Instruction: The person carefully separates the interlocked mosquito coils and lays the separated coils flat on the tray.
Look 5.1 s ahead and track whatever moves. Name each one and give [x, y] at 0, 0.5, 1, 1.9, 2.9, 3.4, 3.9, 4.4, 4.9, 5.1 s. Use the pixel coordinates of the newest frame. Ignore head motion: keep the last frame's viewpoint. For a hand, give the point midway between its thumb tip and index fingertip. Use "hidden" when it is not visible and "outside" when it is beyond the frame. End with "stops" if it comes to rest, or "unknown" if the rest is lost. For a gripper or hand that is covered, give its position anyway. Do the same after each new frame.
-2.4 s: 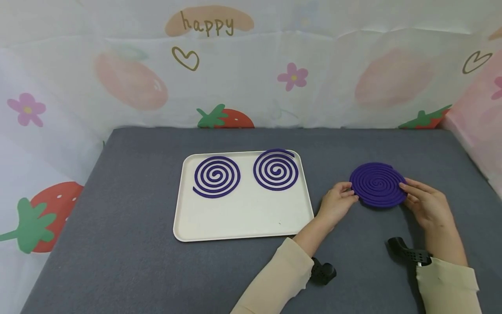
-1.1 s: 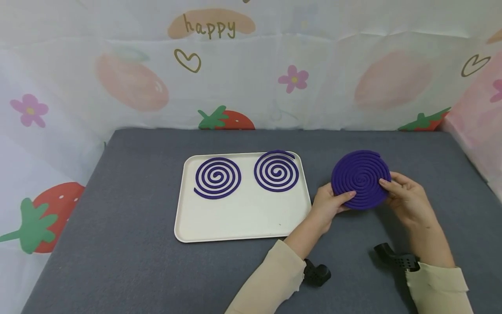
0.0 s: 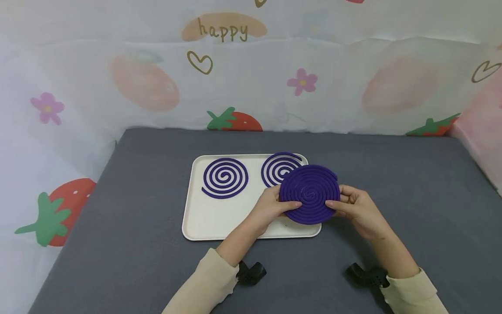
purple spiral mosquito coil: [309, 194] [281, 196] [264, 194] [265, 194] [266, 196] stops
purple spiral mosquito coil: [310, 194] [282, 196] [265, 194] [266, 195] [266, 196] stops
left hand: [294, 194] [267, 193] [253, 189] [253, 189] [255, 194] stops
right hand: [317, 195] [284, 191] [266, 190] [267, 190] stops

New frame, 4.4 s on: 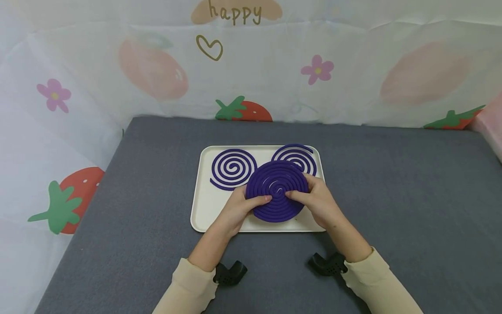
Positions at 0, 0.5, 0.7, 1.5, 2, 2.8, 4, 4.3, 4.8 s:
purple spiral mosquito coil: [277, 191] [278, 191] [277, 191] [279, 192] [281, 196] [286, 192] [275, 174] stops
purple spiral mosquito coil: [278, 191] [279, 191] [279, 191] [280, 192] [282, 196] [286, 192] [276, 175] stops
left hand: [267, 187] [267, 188] [266, 190] [267, 191] [270, 196] [264, 197] [257, 181] stops
right hand: [280, 185] [281, 184] [280, 184] [279, 183] [281, 184] [285, 179] [289, 173] stops

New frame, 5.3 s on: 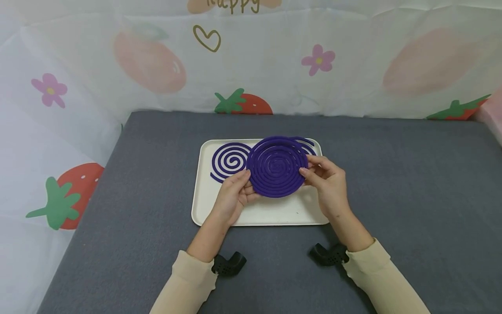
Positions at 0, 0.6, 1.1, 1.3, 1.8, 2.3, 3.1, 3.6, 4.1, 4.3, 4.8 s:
purple spiral mosquito coil: [277, 167] [277, 167] [277, 168] [277, 168] [275, 168] [273, 173] [265, 168] [257, 187] [236, 198] [230, 199] [226, 200]
purple spiral mosquito coil: [278, 168] [279, 170] [281, 174] [281, 173] [282, 173] [281, 179] [279, 175] [286, 189] [302, 191] [303, 191] [304, 195]
left hand: [252, 171] [256, 173] [256, 174] [256, 174] [255, 173] [253, 173] [249, 170] [245, 186] [227, 193] [221, 193] [217, 195]
right hand: [296, 164] [298, 163] [299, 162] [299, 162] [296, 164] [290, 169] [291, 171] [296, 181] [310, 182] stops

